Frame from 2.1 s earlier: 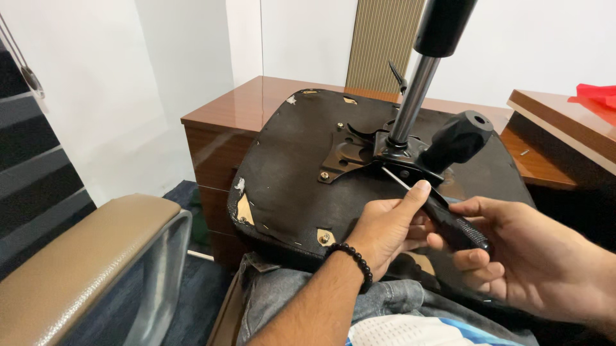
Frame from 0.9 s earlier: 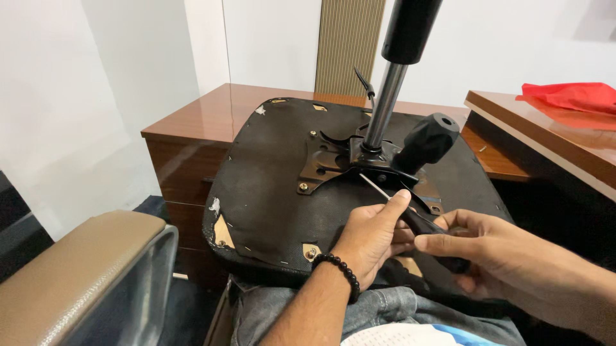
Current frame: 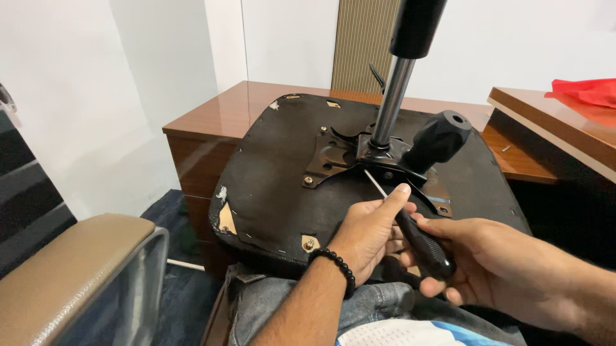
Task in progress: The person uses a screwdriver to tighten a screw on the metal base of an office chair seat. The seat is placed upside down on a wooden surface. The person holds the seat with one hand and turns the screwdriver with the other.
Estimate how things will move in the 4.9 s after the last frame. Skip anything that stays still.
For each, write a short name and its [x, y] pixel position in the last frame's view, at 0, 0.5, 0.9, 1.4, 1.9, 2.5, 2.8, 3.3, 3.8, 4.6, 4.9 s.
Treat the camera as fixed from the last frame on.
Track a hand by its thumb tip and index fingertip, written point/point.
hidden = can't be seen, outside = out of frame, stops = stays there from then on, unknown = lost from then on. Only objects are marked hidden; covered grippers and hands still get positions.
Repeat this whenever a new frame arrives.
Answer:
black-handled screwdriver: [406, 224] [404, 222] [410, 217] [417, 217] [418, 212] [410, 221] [409, 221] [407, 221] [415, 216] [412, 214] [409, 213]
right hand: [436, 225]/[413, 268] [417, 232]/[412, 256] [427, 222]/[419, 252] [443, 211]/[434, 258] [450, 212]/[430, 248] [418, 216]/[432, 280] [417, 237]/[436, 257] [416, 232]/[422, 257] [443, 215]/[426, 246] [430, 227]/[427, 254] [445, 217]/[422, 244]

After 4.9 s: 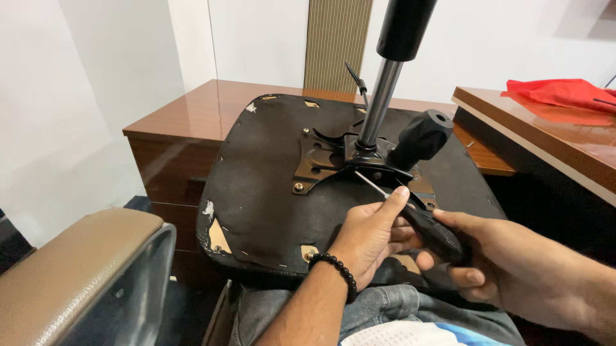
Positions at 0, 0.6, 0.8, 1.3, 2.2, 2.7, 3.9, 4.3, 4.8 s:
black-handled screwdriver: [412, 215] [412, 221] [412, 220] [415, 224] [411, 222] [409, 219] [406, 228] [409, 226] [412, 223]
left hand: [399, 190]/[416, 216] [406, 191]/[417, 216] [406, 190]/[416, 216] [413, 191]/[419, 216] [408, 196]/[418, 219] [404, 193]/[415, 216] stops
right hand: [449, 217]/[427, 246] [441, 223]/[433, 263] [444, 231]/[440, 261] [431, 234]/[427, 263] [436, 221]/[425, 257] [449, 224]/[435, 264] [430, 228]/[419, 261] [443, 229]/[419, 262] [442, 227]/[431, 264]

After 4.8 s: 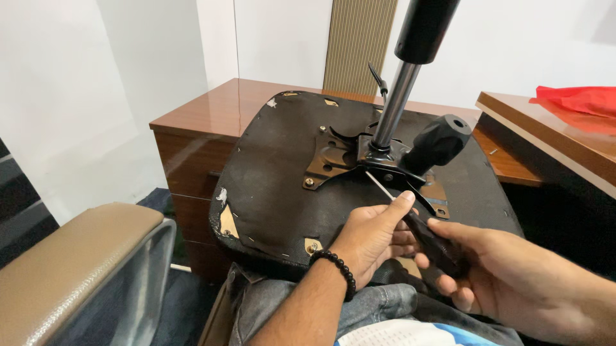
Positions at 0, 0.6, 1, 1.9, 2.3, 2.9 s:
right hand: [444, 228]/[430, 263] [453, 223]/[435, 264] [443, 232]/[445, 263] [413, 243]/[436, 255] [421, 225]/[428, 265] [413, 231]/[430, 271]

